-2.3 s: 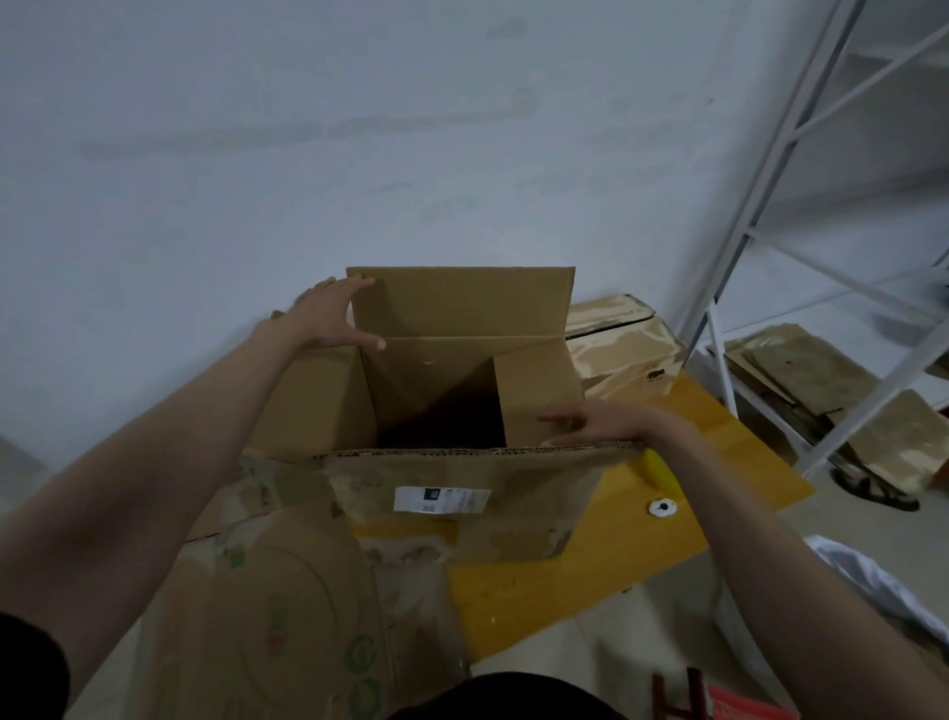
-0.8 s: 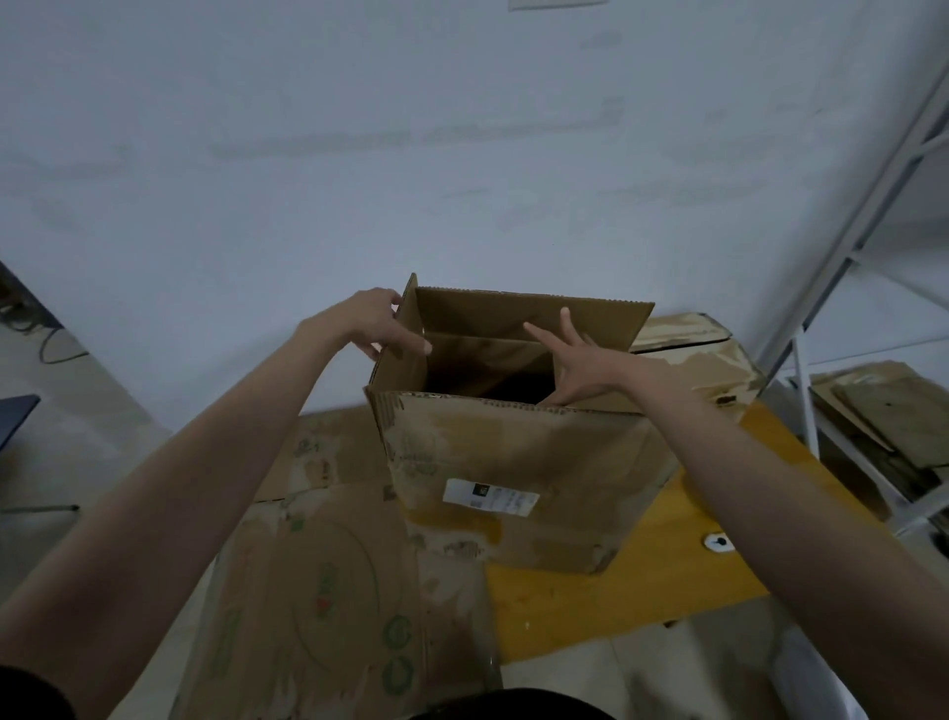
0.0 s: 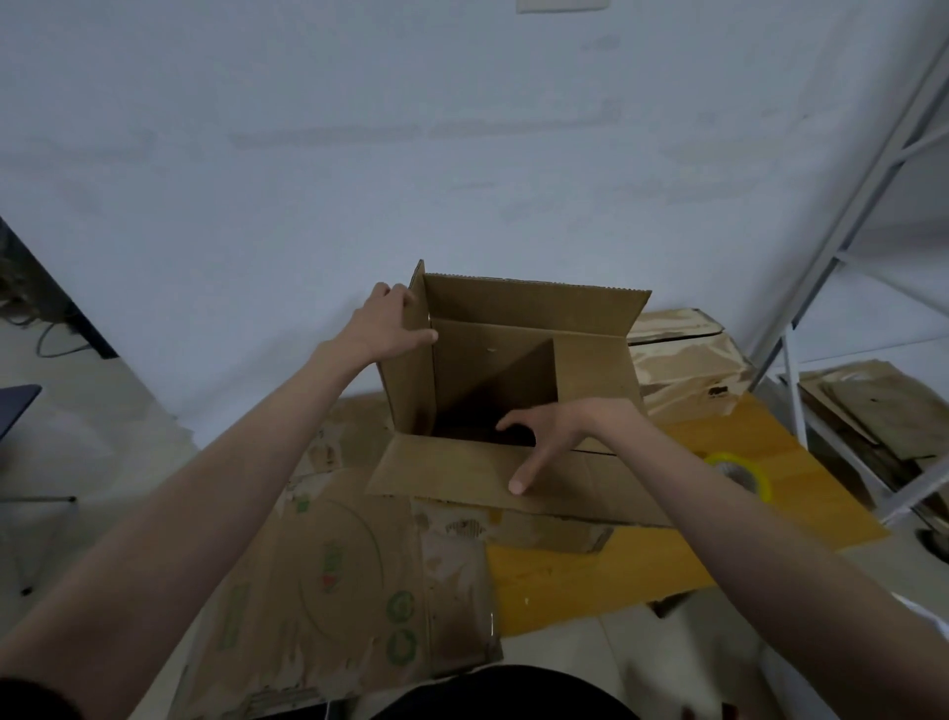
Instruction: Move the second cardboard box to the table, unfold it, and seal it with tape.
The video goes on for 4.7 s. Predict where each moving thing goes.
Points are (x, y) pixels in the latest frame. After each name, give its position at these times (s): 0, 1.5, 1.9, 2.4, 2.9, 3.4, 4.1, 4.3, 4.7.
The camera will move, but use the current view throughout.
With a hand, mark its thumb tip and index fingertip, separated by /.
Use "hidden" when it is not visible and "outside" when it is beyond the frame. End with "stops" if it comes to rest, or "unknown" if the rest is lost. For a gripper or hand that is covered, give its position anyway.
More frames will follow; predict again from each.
cardboard box with white labels: (512, 416) (522, 428) (518, 427) (520, 430) (519, 425) (564, 405) (561, 385) (559, 376) (559, 370)
left hand: (438, 334)/(409, 299) (435, 308)/(433, 340) (472, 401)/(446, 354) (481, 458)/(471, 373) (478, 433)/(504, 360) (522, 363)/(530, 351) (574, 415)/(551, 343) (564, 398)/(548, 337) (568, 390)/(550, 334)
right hand: (511, 490)/(497, 426) (537, 381)/(551, 371) (552, 393)/(570, 347) (566, 380)/(584, 348) (603, 377)/(619, 341) (644, 386)/(681, 356) (645, 399)/(638, 349) (635, 386)/(628, 337) (636, 375)/(631, 337)

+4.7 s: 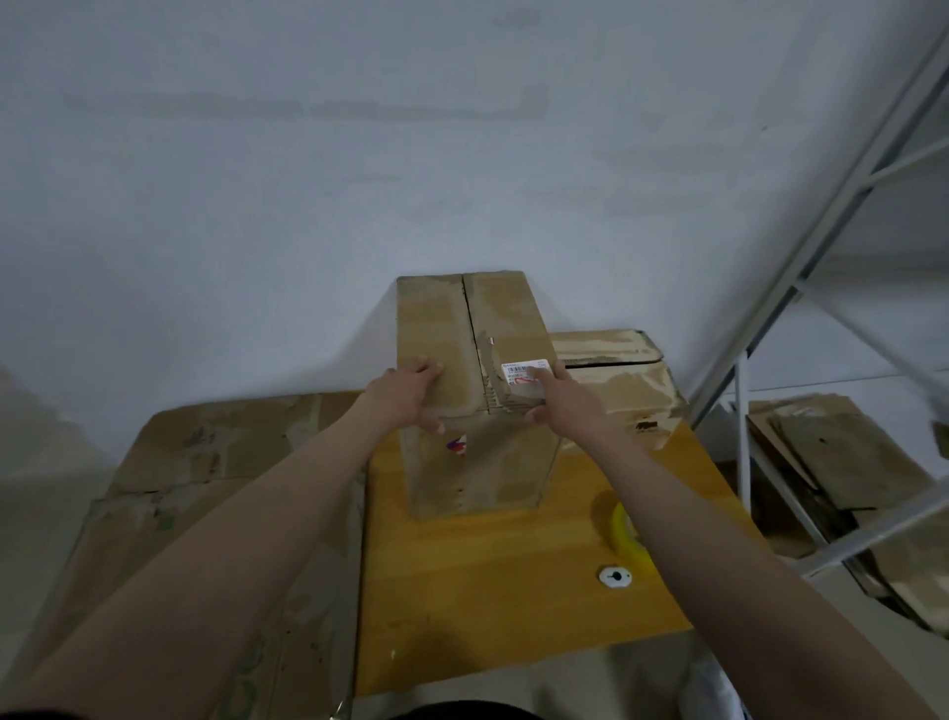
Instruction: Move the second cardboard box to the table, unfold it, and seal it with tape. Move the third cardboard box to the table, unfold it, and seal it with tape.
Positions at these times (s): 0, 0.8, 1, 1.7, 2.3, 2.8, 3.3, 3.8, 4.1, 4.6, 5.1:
cardboard box with white labels: (476, 390) (498, 379) stops
cardboard box with green print: (208, 549) (208, 549) (208, 549) (211, 543) (190, 540) (211, 538) (203, 541) (213, 479) (187, 474) (179, 500) (177, 490)
left hand: (444, 430)/(438, 361) (207, 506)/(195, 460) (164, 544)/(152, 505) (206, 606)/(207, 582) (318, 559)/(296, 544) (314, 562)/(301, 541) (280, 553)/(273, 545) (88, 407)/(74, 412) outside outside (2, 428)/outside
right hand: (527, 417)/(532, 371) (320, 450)/(313, 405) (308, 484)/(300, 444) (336, 567)/(353, 533) (306, 538)/(303, 541) (327, 574)/(359, 555) (316, 566)/(320, 566) (285, 435)/(278, 435) (315, 375)/(305, 376) (280, 432)/(331, 386) (274, 363)/(277, 360)

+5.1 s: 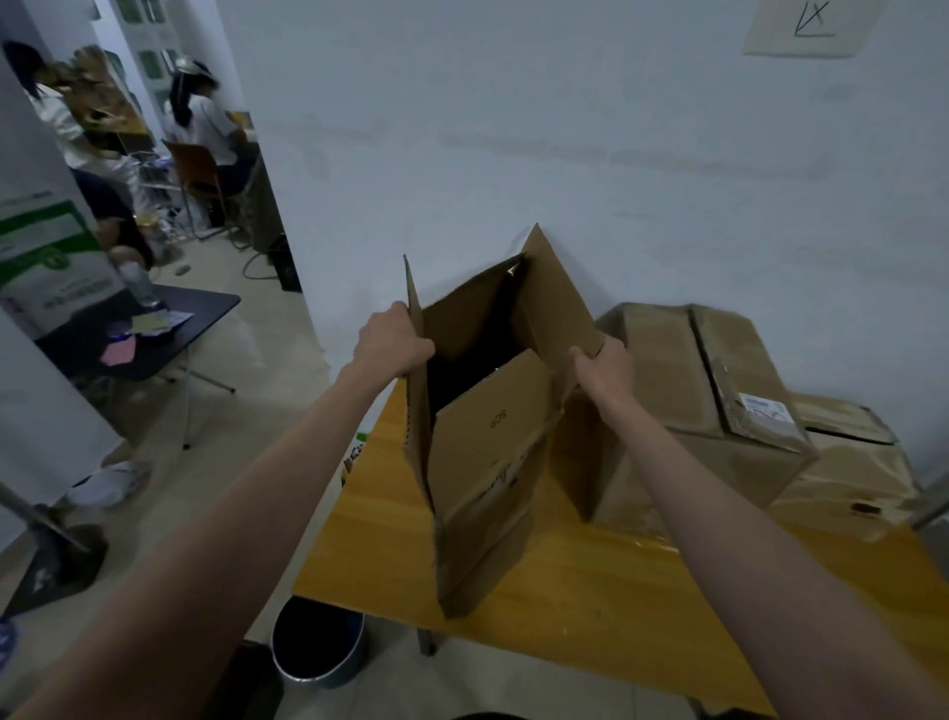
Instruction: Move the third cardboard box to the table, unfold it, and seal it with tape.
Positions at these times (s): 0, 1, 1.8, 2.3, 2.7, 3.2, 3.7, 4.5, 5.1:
cardboard box with green print: (489, 423) (484, 422) (498, 411) (497, 406) (495, 394) (492, 395) (488, 399) (489, 403) (507, 409)
left hand: (414, 347)/(407, 328) (430, 369)/(436, 350) (477, 417)/(474, 353) (480, 354)/(450, 302) (492, 332)/(464, 295) (491, 346)/(467, 308) (486, 345)/(464, 311) (408, 316)/(390, 262) (501, 372)/(493, 341)
right hand: (575, 347)/(573, 345) (615, 388)/(633, 372) (545, 430)/(548, 373) (534, 381)/(541, 335) (518, 331)/(528, 295) (564, 321)/(560, 286) (557, 270)/(554, 273) (515, 362)/(527, 337) (519, 365)/(534, 342)

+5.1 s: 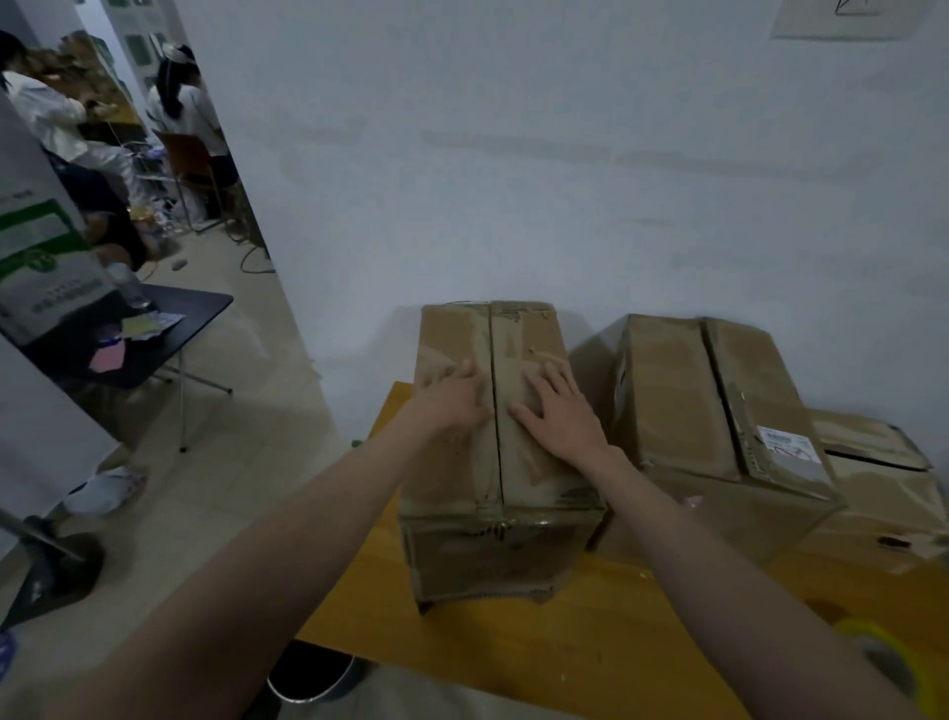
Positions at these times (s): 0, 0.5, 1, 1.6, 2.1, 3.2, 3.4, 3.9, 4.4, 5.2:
cardboard box with green print: (497, 450) (496, 456) (512, 451) (478, 449) (516, 448) (540, 463) (536, 466) (529, 459) stops
yellow tape roll: (884, 664) (884, 664) (884, 664) (884, 664) (884, 664) (884, 664) (884, 664) (884, 664) (884, 664) (931, 659)
left hand: (491, 407)/(483, 369) (482, 404)/(442, 362) (498, 419)/(470, 366) (461, 432)/(433, 382) (490, 421)/(463, 370) (555, 460)/(564, 423) (561, 461)/(568, 420) (780, 549)/(803, 504) (858, 667)/(865, 622) (853, 619)/(858, 584)
right hand: (510, 400)/(529, 370) (525, 409)/(551, 373) (543, 433)/(575, 399) (502, 442)/(534, 402) (537, 429)/(569, 390) (573, 459)/(590, 430) (583, 457)/(595, 433) (839, 581)/(853, 544) outside (908, 685)/(921, 662)

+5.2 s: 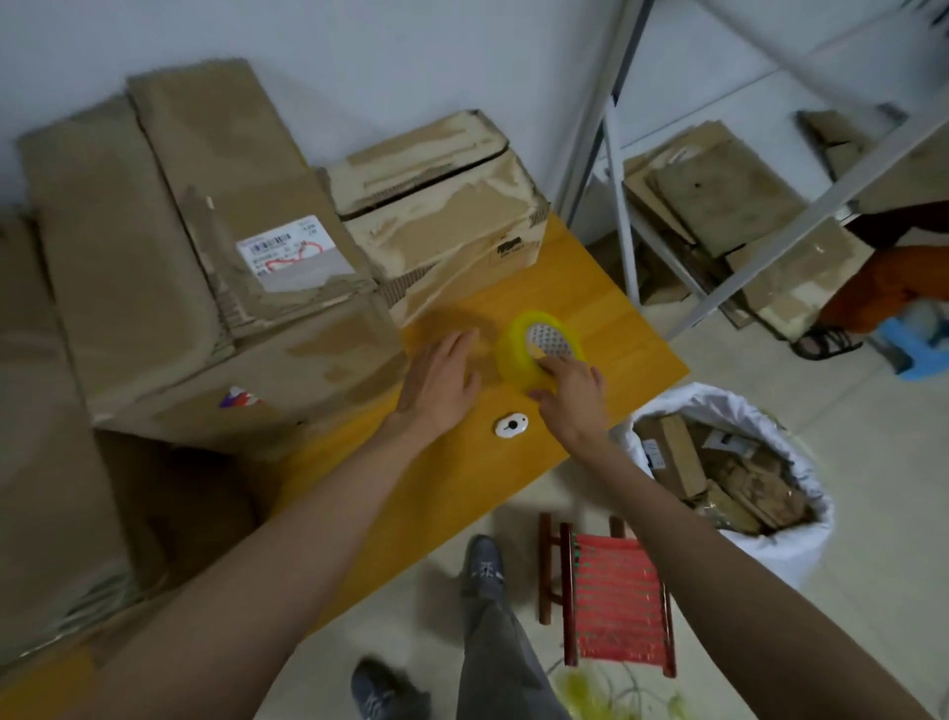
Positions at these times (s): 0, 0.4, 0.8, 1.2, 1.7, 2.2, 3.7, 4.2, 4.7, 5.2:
cardboard box with green print: (52, 460) (52, 460) (52, 460) (52, 460) (52, 460) (52, 460) (52, 460) (52, 460) (52, 460) (71, 524)
yellow tape roll: (540, 352) (446, 436) (235, 599) (8, 714) outside outside outside outside outside outside
left hand: (475, 367)/(472, 327) (401, 429)/(408, 390) (108, 665)/(116, 632) outside outside outside outside outside outside outside
right hand: (532, 388)/(537, 357) (438, 502)/(452, 458) (211, 703)/(231, 633) outside outside outside outside outside outside outside

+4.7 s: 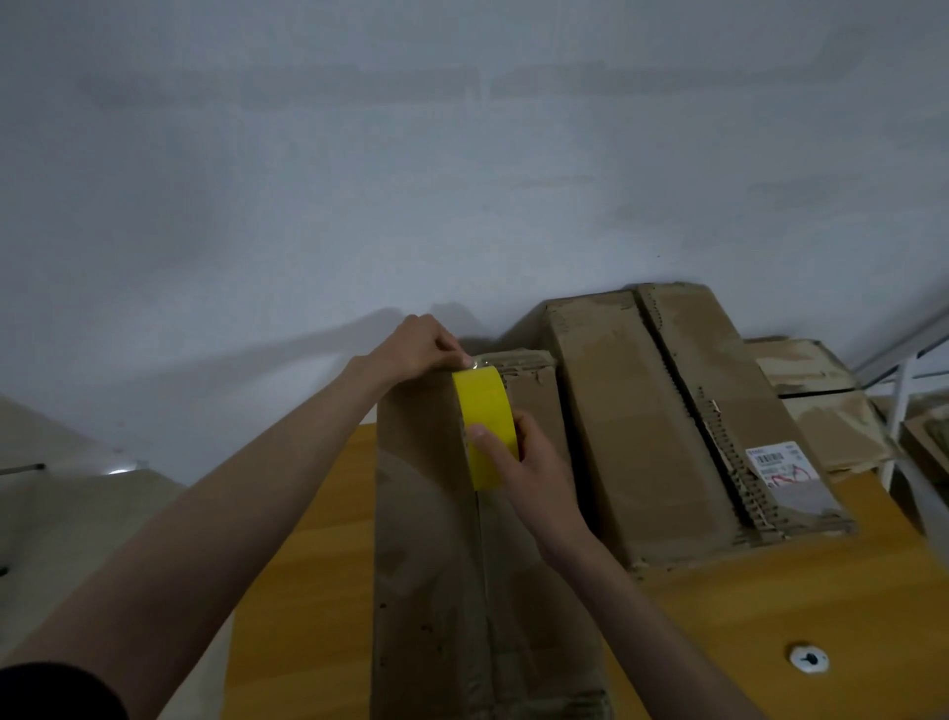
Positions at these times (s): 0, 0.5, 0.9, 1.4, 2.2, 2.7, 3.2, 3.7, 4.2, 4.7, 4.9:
cardboard box with green print: (482, 542) (468, 599) (457, 613) (444, 610) (425, 603) (426, 596) (425, 596) (421, 595) (419, 593) stops
yellow tape roll: (486, 428) (440, 451) (403, 504) (426, 596) (407, 585) (418, 626) (414, 636) (442, 698) (448, 666) outside outside
left hand: (469, 362)/(466, 361) (374, 401)/(373, 416) (354, 427)/(352, 433) (346, 435)/(358, 407) (351, 512)/(370, 444) (354, 537)/(375, 466) (365, 567)/(388, 497) (377, 609)/(406, 534) (392, 640)/(421, 565) (390, 640)/(423, 568) (395, 674)/(430, 592)
right hand: (475, 425)/(481, 433) (422, 482)/(462, 432) (394, 536)/(431, 487) (402, 588)/(434, 520) (395, 619)/(434, 561) (384, 637)/(442, 554) (398, 675)/(443, 614) (415, 709)/(461, 642) outside/(473, 658) outside outside

